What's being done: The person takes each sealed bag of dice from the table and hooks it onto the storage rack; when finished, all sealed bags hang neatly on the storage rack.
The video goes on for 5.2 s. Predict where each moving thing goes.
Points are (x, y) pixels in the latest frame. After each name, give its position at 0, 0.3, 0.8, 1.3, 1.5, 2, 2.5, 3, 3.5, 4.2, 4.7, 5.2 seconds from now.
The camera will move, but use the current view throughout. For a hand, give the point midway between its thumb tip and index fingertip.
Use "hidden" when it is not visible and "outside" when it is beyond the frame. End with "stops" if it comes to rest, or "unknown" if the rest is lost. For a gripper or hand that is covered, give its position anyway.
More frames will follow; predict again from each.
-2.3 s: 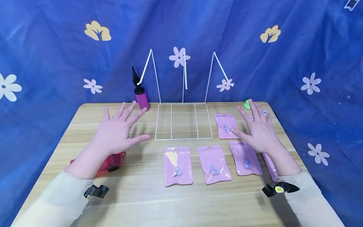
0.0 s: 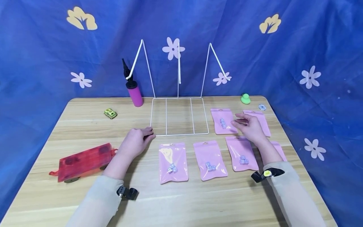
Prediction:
pink sealed bag of dice: (224, 121) (224, 121) (223, 120) (223, 121) (223, 120) (225, 120) (226, 118) (232, 115) (237, 112) (230, 102) (226, 100) (222, 93)
right hand: (225, 119) (224, 120) (222, 120) (218, 119) (218, 121) (222, 119) (224, 119) (229, 118) (235, 116) (227, 107) (224, 103) (220, 97)

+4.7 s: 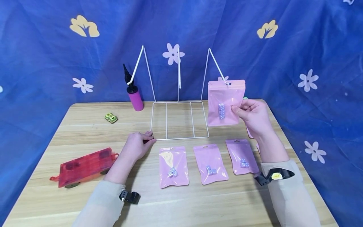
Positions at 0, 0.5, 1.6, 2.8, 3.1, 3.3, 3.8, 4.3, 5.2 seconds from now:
pink sealed bag of dice: (225, 103) (221, 97) (212, 80) (214, 78) stops
pink sealed bag of dice: (250, 133) (250, 133) (250, 133) (250, 133) (250, 133) (250, 133) (250, 133) (250, 133) (255, 125)
right hand: (224, 106) (219, 101) (211, 84) (223, 94) (231, 103) (238, 107) (251, 115) (255, 121) (256, 125)

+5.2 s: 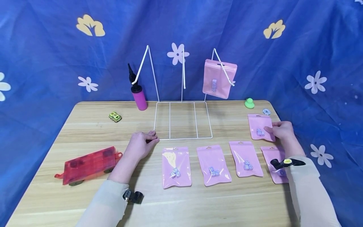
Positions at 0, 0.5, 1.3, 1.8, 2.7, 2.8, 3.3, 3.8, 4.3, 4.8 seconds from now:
pink sealed bag of dice: (261, 127) (259, 123) (259, 114) (255, 111) (232, 103) (231, 103) (225, 98) (220, 90) (221, 88) (222, 86)
right hand: (260, 126) (258, 121) (258, 115) (254, 113) (231, 104) (230, 104) (223, 100) (218, 92) (220, 92) (232, 103)

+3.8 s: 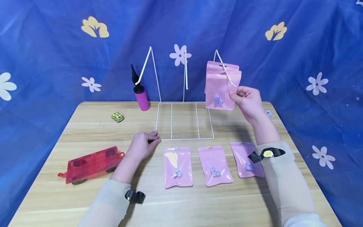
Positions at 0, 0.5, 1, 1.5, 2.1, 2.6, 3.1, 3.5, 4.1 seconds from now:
pink sealed bag of dice: (279, 162) (279, 162) (279, 162) (279, 162) (279, 162) (277, 165) (275, 165) (277, 162) (277, 148)
right hand: (220, 92) (222, 93) (234, 104) (253, 126) (274, 148) (281, 160) (280, 160) (281, 159) (282, 146)

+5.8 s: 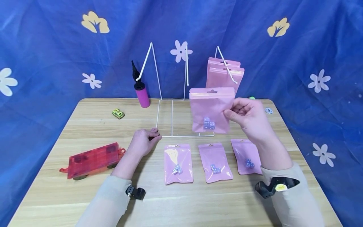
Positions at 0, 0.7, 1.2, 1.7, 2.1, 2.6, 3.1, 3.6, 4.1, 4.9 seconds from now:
pink sealed bag of dice: (211, 111) (189, 105) (186, 100) (186, 91) (186, 84) (185, 81) stops
right hand: (215, 112) (192, 106) (188, 101) (187, 92) (186, 86) (187, 84) (196, 92) (213, 108) (230, 122) (250, 150)

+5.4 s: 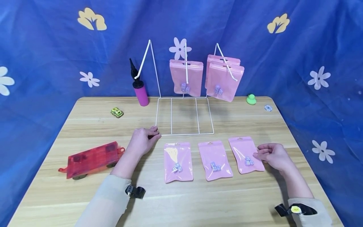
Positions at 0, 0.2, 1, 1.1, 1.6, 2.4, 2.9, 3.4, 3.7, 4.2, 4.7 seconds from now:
pink sealed bag of dice: (246, 154) (246, 154) (251, 140) (248, 137) (231, 123) (193, 108) (187, 102) (186, 94) (186, 91) (186, 86) (186, 86)
right hand: (247, 152) (247, 151) (252, 142) (250, 139) (233, 126) (198, 111) (191, 105) (189, 98) (189, 96) (195, 104) (203, 119)

